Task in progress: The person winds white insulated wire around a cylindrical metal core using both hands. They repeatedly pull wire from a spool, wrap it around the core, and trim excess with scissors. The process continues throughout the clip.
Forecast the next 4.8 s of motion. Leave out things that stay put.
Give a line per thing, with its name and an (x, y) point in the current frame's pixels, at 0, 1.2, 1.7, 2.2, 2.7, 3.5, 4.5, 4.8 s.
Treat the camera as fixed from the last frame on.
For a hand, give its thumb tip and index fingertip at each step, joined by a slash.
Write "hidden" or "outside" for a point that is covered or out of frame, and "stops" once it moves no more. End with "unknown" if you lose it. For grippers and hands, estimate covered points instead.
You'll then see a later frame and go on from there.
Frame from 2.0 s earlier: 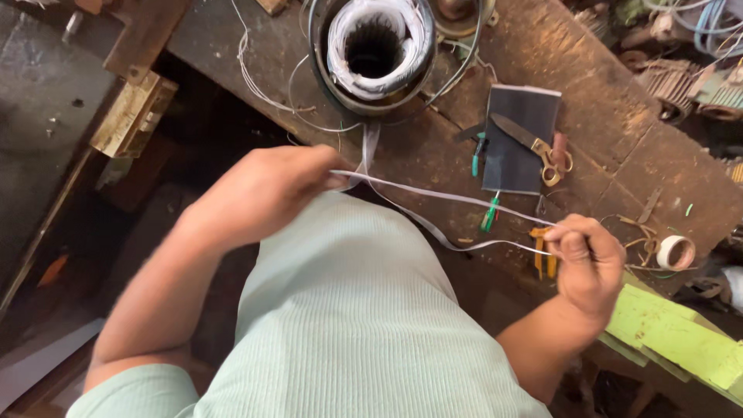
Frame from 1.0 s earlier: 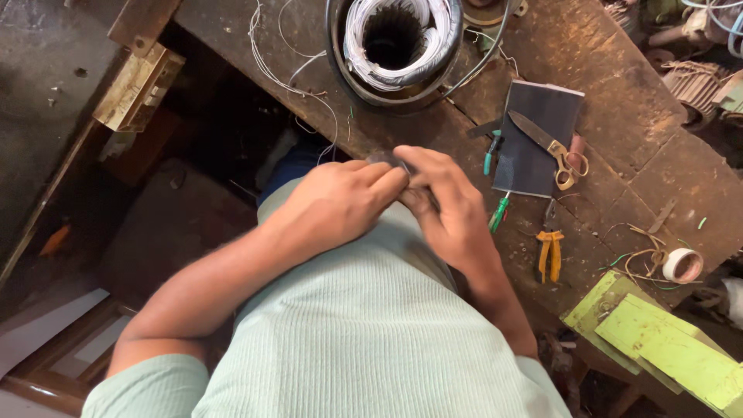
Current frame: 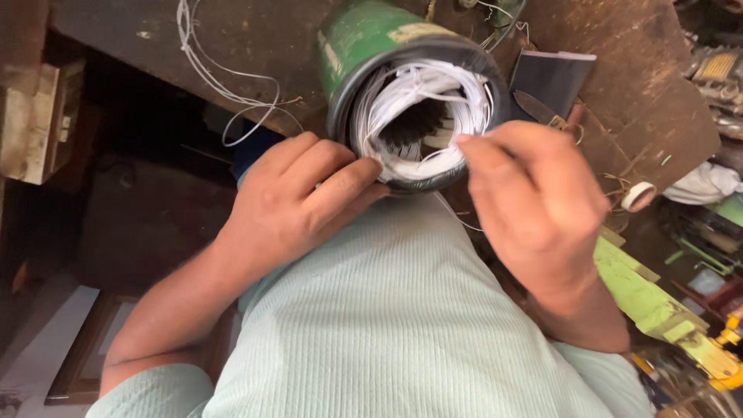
green cylindrical motor stator with white windings: (412, 102) (404, 89) (408, 81) (386, 47) (407, 78) (407, 78) (397, 68) (390, 62)
thin white binding strip: (464, 223) (378, 174) (384, 152) (443, 150) (370, 139) (431, 177) (406, 189) (391, 191)
thick black power cable: (493, 87) (470, 70) (491, 46) (495, 58) (500, 73) (500, 73) (466, 46) (464, 36)
left hand: (379, 188)/(373, 165) (381, 202)/(371, 183) (382, 188)/(381, 167) (390, 149)/(414, 115) (387, 190)/(371, 175) (356, 159)/(372, 142) (351, 209)/(358, 197) (368, 195)/(365, 183)
right hand: (482, 154)/(473, 136) (440, 167)/(428, 139) (412, 112)/(414, 110) (423, 53)/(406, 47) (405, 178)/(397, 166) (538, 159)/(556, 159) (431, 137)/(413, 106) (400, 122)/(398, 117)

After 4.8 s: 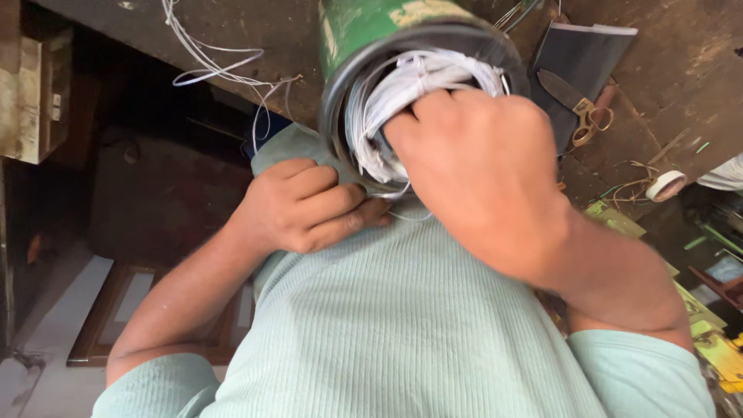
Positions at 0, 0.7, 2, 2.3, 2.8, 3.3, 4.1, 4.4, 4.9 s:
green cylindrical motor stator with white windings: (412, 81) (396, 71) (465, 175) (468, 164) (472, 148) (476, 133) stops
thin white binding strip: (406, 211) (438, 166) (396, 221) (406, 202) (399, 178) (389, 160) (393, 125) (422, 136) (448, 175)
thick black power cable: (502, 56) hidden (578, 249) (581, 246) (585, 242) (589, 238) stops
left hand: (382, 210)/(379, 200) (394, 171)/(420, 146) (426, 76)/(421, 78) unknown
right hand: (420, 139)/(417, 133) (417, 56)/(414, 50) (376, 270)/(391, 241) (404, 290)/(391, 235) (394, 276)/(381, 247) (413, 245)/(410, 237) (380, 155)/(377, 125) (429, 170)/(416, 151) (519, 206)/(492, 188)

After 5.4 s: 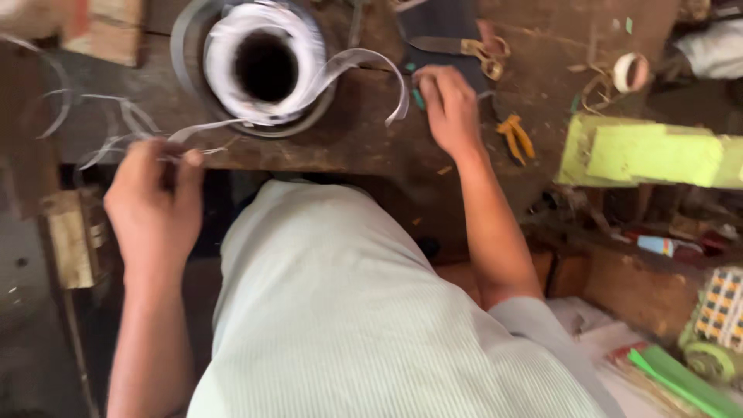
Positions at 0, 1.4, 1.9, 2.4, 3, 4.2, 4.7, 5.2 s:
green cylindrical motor stator with white windings: (262, 65) (262, 65) (262, 65) (262, 65) (262, 65) (228, 48) (213, 96) (212, 112)
thin white binding strip: (221, 124) (129, 166) (221, 175) (149, 237) (368, 157) (347, 73) (327, 90) (309, 105)
brass-handled scissors: (467, 48) (335, 172) (281, 160) (409, 66) (420, 92) stops
thick black power cable: (258, 67) (258, 67) (258, 67) (258, 67) (258, 67) (397, 40) (344, 3) outside
left hand: (206, 150)/(178, 155) (190, 133)/(178, 147) (225, 208)/(212, 215) (220, 235)/(215, 247) (350, 136)/(323, 121) (319, 47)/(273, 65) (280, 152)/(239, 114) (291, 132)/(262, 137)
right hand: (422, 68)/(415, 61) (396, 179)/(367, 198) (333, 160)/(311, 190) (402, 109)/(413, 102) (413, 91)/(385, 80) outside unknown

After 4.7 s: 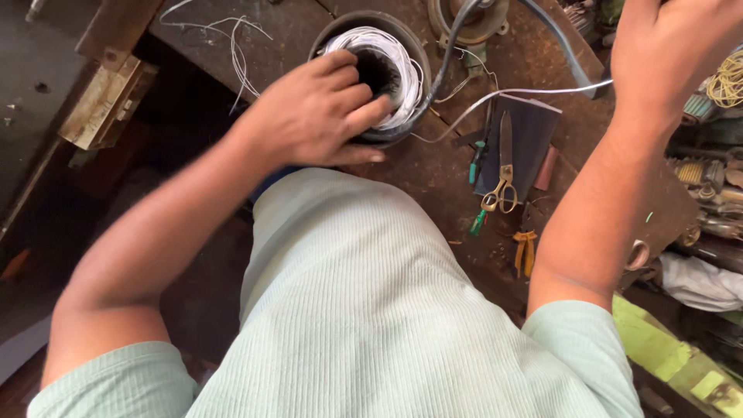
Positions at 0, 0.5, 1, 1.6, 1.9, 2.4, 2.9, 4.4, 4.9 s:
green cylindrical motor stator with white windings: (371, 77) (359, 88) (344, 83) (338, 78) (349, 73) (372, 82) (381, 105) stops
thin white binding strip: (456, 128) (431, 130) (408, 132) (392, 73) (430, 163) (436, 141) (426, 149) (303, 105) (291, 103)
thick black power cable: (561, 77) (540, 34) outside (518, 10) (518, 10) (518, 10) (509, 40) (502, 83) (509, 91)
left hand: (382, 151)/(372, 102) (400, 141)/(375, 130) (378, 145)/(360, 115) (354, 131)/(339, 130) (357, 119)/(346, 122) (393, 139)/(370, 131) (356, 170)/(357, 134) (366, 203)/(365, 172) (369, 200)/(366, 167)

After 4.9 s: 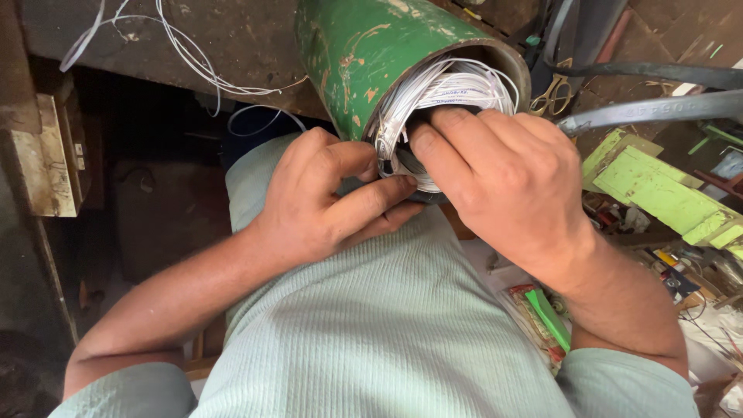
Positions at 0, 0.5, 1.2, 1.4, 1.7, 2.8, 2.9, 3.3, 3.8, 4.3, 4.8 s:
green cylindrical motor stator with white windings: (416, 91) (418, 87) (419, 86) (420, 83) (422, 83) (401, 47) (398, 66) (428, 136) (428, 136) (428, 136) (412, 90)
thin white binding strip: (261, 108) (260, 110) (256, 110) (259, 111) (256, 117) (464, 153) (248, 152) (422, 208) (428, 266) (457, 212) (436, 231)
thick black power cable: (691, 107) (704, 107) (707, 108) (716, 103) (737, 87) (723, 41) (729, 55) outside outside outside (716, 94)
left hand: (411, 206)/(405, 181) (413, 202)/(407, 176) (416, 200)/(410, 173) (416, 198)/(409, 170) (414, 188)/(406, 159) (420, 175)/(443, 159) (427, 180)/(443, 165) (383, 204)/(374, 192) (355, 158)/(400, 139) (379, 174)/(386, 170) (368, 216)/(396, 207)
right hand: (439, 155)/(420, 128) (440, 152)/(426, 131) (444, 162)/(444, 154) (439, 152)/(441, 147) (443, 141)/(445, 138) (427, 72)/(429, 71) (427, 86)/(420, 81) (440, 258)/(437, 231) (514, 368)/(513, 354) (541, 197)/(556, 197) (487, 145)/(487, 131)

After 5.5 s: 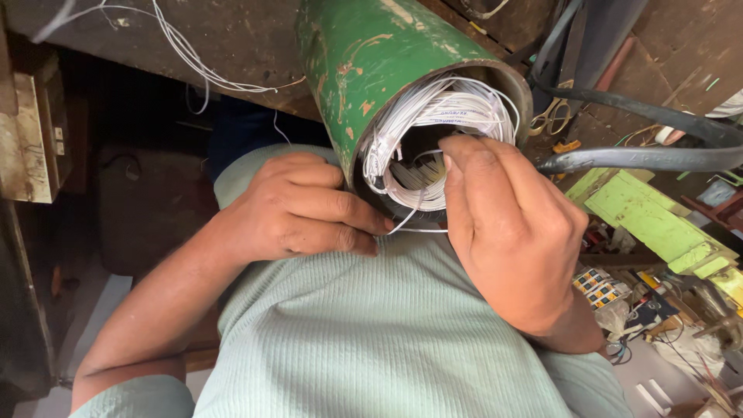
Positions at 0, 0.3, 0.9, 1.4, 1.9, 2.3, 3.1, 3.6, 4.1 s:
green cylindrical motor stator with white windings: (416, 107) (413, 108) (408, 129) (412, 129) (412, 160) (429, 149) (411, 102) stops
thin white binding strip: (418, 230) (416, 232) (415, 223) (422, 218) (451, 292) (414, 264) (417, 273) stops
thick black power cable: (708, 158) (706, 157) (720, 132) (735, 119) (735, 146) (725, 135) (720, 159) (712, 160) (718, 157)
left hand: (357, 244)/(371, 247) (360, 241)/(373, 245) (373, 214)/(379, 227) (374, 205)/(376, 216) (385, 241)/(389, 212) (403, 206)/(383, 199) (374, 243)/(392, 240) (371, 242)/(394, 240) (368, 241)/(395, 234)
right hand: (453, 159)/(451, 145) (447, 157)/(447, 148) (442, 140)/(450, 132) (435, 109)/(444, 109) (485, 162)/(489, 153) (427, 208)/(438, 205) (466, 162)/(449, 146) (452, 160)/(441, 143) (460, 156)/(455, 143)

